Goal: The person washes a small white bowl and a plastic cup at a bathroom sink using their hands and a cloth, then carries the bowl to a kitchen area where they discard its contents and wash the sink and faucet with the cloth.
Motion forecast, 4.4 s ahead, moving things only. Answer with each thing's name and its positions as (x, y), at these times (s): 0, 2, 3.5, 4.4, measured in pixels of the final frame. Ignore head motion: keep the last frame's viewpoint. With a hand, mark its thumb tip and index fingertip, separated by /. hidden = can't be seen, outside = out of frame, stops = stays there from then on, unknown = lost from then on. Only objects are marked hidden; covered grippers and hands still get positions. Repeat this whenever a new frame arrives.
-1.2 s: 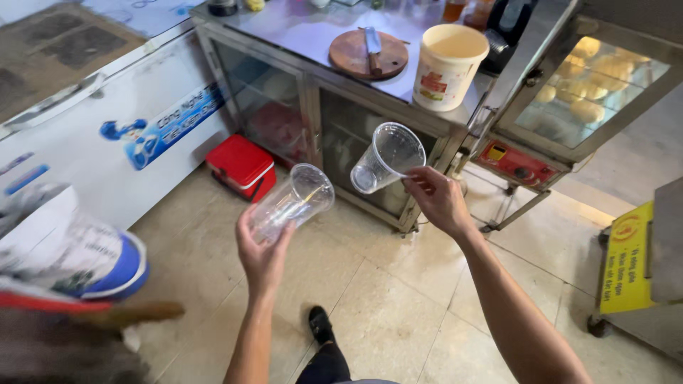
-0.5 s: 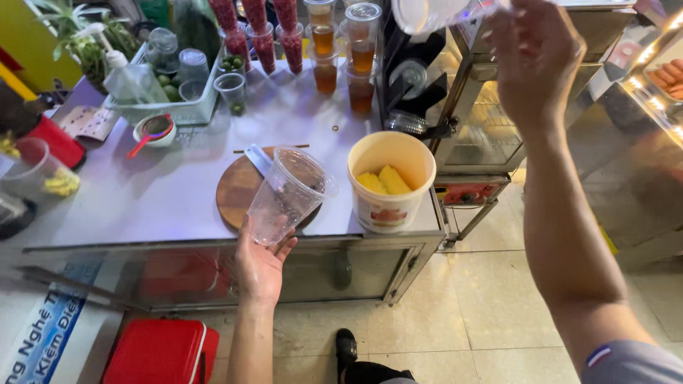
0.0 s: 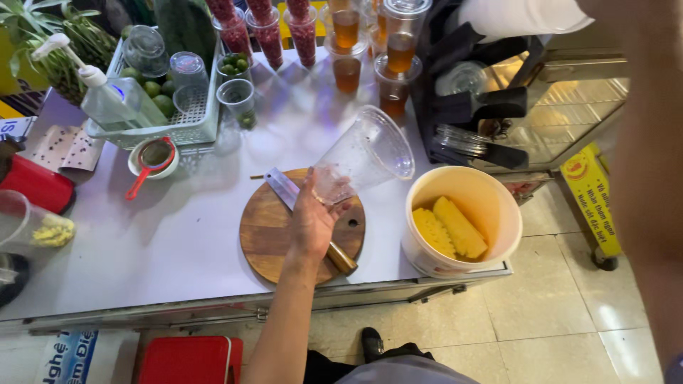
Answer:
clear plastic cup: (189, 82) (189, 82) (285, 145) (465, 95)
left hand: (308, 176)/(326, 167) (213, 155)/(229, 156) (237, 158)/(215, 126) (343, 158)/(344, 140)

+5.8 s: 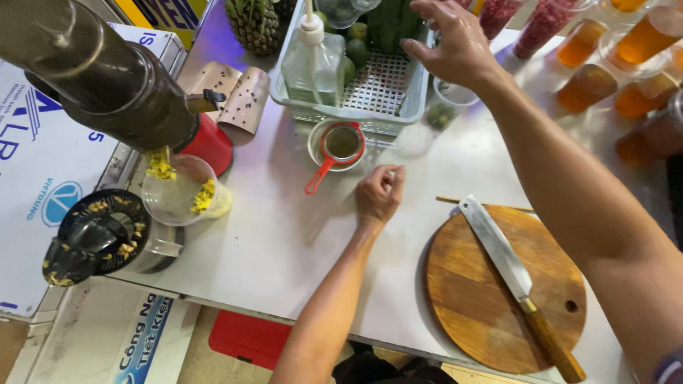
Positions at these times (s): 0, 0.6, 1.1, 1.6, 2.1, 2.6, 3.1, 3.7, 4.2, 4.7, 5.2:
clear plastic cup: (344, 11) (352, 2) (444, 81) (632, 221) outside hidden hidden hidden hidden hidden hidden
cream plastic bucket with pineapple: outside outside outside outside outside outside outside outside (682, 210) (543, 94) (526, 101)
left hand: (402, 168)/(396, 171) (384, 158)/(387, 158) (453, 177)/(446, 157) (668, 297)/(623, 214) outside outside outside (626, 333)/(627, 313) (505, 289)/(507, 275) (382, 246)/(384, 234) (310, 186)/(314, 184)
right hand: (409, 43)/(422, 3) (352, 15)/outside (460, 146)/(515, 94) outside outside unknown

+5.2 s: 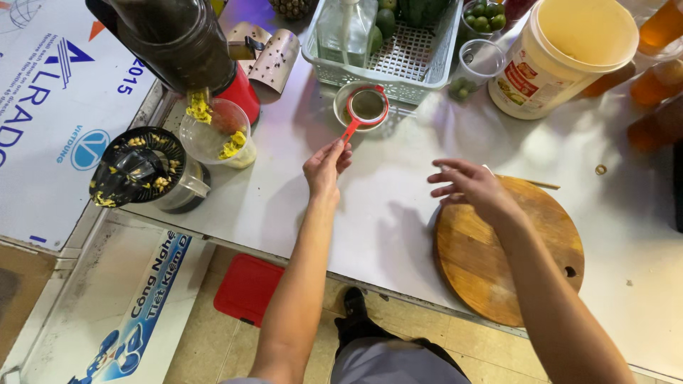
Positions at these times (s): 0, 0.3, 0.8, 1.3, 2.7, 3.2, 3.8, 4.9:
small red strainer: (367, 106) (375, 123) (429, 144) (422, 155) hidden hidden hidden hidden
small white bowl: (360, 107) (360, 107) (360, 107) (358, 122) outside outside outside outside
left hand: (339, 143)/(341, 142) (366, 179)/(364, 173) (362, 152)/(366, 151) (352, 146)/(348, 130) outside outside outside outside
right hand: (449, 166)/(439, 162) (395, 180)/(385, 169) (427, 186)/(416, 185) (422, 193)/(415, 193) outside outside outside outside

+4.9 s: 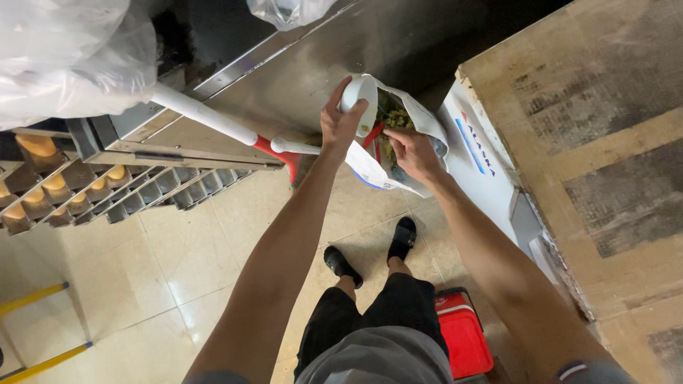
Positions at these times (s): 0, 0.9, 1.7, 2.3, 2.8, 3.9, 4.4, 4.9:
small white bowl: (361, 105) (363, 125) (210, 235) outside outside outside outside outside
left hand: (365, 102)/(351, 78) (346, 114)/(352, 113) (177, 245)/(206, 215) outside outside outside outside outside
right hand: (393, 145)/(383, 133) (398, 141)/(379, 115) (305, 167)/(305, 165) outside outside outside outside outside

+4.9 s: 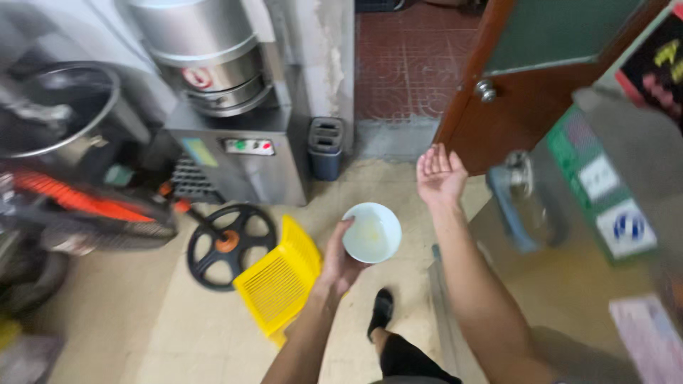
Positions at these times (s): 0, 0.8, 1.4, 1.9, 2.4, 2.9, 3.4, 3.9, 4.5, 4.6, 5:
small white bowl: (370, 233) (450, 30) (582, 14) outside outside outside outside outside outside outside outside
left hand: (346, 222)/(363, 218) (442, 15)/(452, 24) outside/(587, 13) outside outside outside outside outside outside outside outside
right hand: (451, 152)/(441, 147) (549, 19)/(542, 12) (681, 55)/(676, 51) outside outside outside outside outside outside outside outside

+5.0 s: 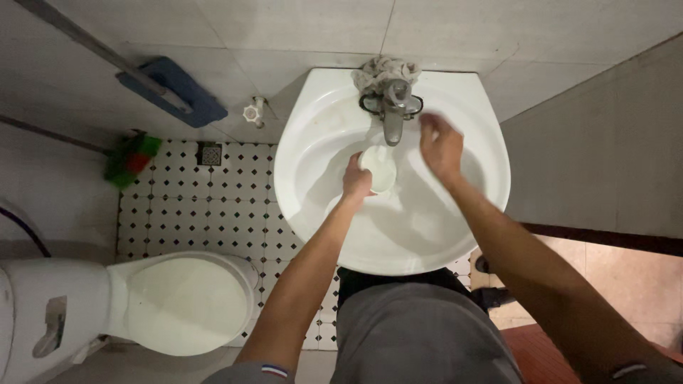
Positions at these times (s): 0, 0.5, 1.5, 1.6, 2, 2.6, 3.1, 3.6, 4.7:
small white bowl: (377, 169) (351, 165) (335, 180) (336, 180) (335, 178) (331, 181) (332, 181) (340, 178) (367, 171)
grey cloth: (386, 73) (374, 72) (381, 170) (381, 168) (377, 172) (382, 170) (384, 170) (381, 171) (357, 193)
left hand: (367, 169)/(364, 152) (346, 169)/(337, 148) (317, 175)/(321, 176) (318, 174)/(322, 175) (317, 173)/(320, 175) (314, 175)/(319, 180) (313, 175)/(320, 179) (324, 173)/(327, 173) (355, 160)/(356, 156)
right hand: (422, 123)/(420, 116) (391, 68)/(392, 72) (382, 141)/(379, 153) (376, 147)/(374, 152) (379, 145)/(372, 151) (393, 142)/(384, 152) (391, 148)/(378, 151) (378, 146)/(374, 156) (368, 202)/(361, 182)

